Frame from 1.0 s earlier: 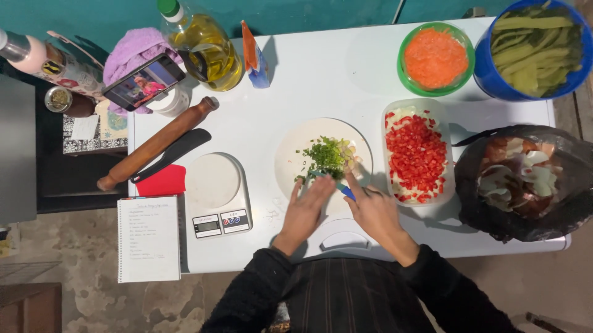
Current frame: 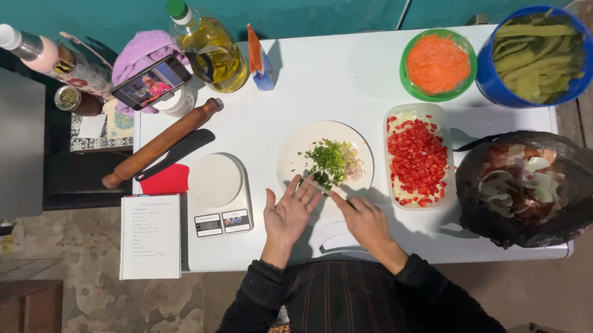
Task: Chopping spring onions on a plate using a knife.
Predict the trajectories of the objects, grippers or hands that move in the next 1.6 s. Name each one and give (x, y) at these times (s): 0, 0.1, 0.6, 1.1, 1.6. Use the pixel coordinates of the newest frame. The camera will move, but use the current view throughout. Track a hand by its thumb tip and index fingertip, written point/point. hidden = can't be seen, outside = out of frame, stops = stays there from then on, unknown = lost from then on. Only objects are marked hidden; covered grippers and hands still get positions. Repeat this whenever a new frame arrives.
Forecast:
blue-handled knife: (330, 192) (339, 185) (332, 190) (337, 186) (344, 185)
left hand: (267, 188)/(301, 174) (264, 190)/(299, 175) (264, 194)/(299, 178) (271, 197)/(303, 179) (288, 189)/(304, 175)
right hand: (346, 208)/(333, 192) (349, 202)/(342, 186) (348, 207)/(337, 190) (344, 206)/(338, 186) (349, 202)/(349, 180)

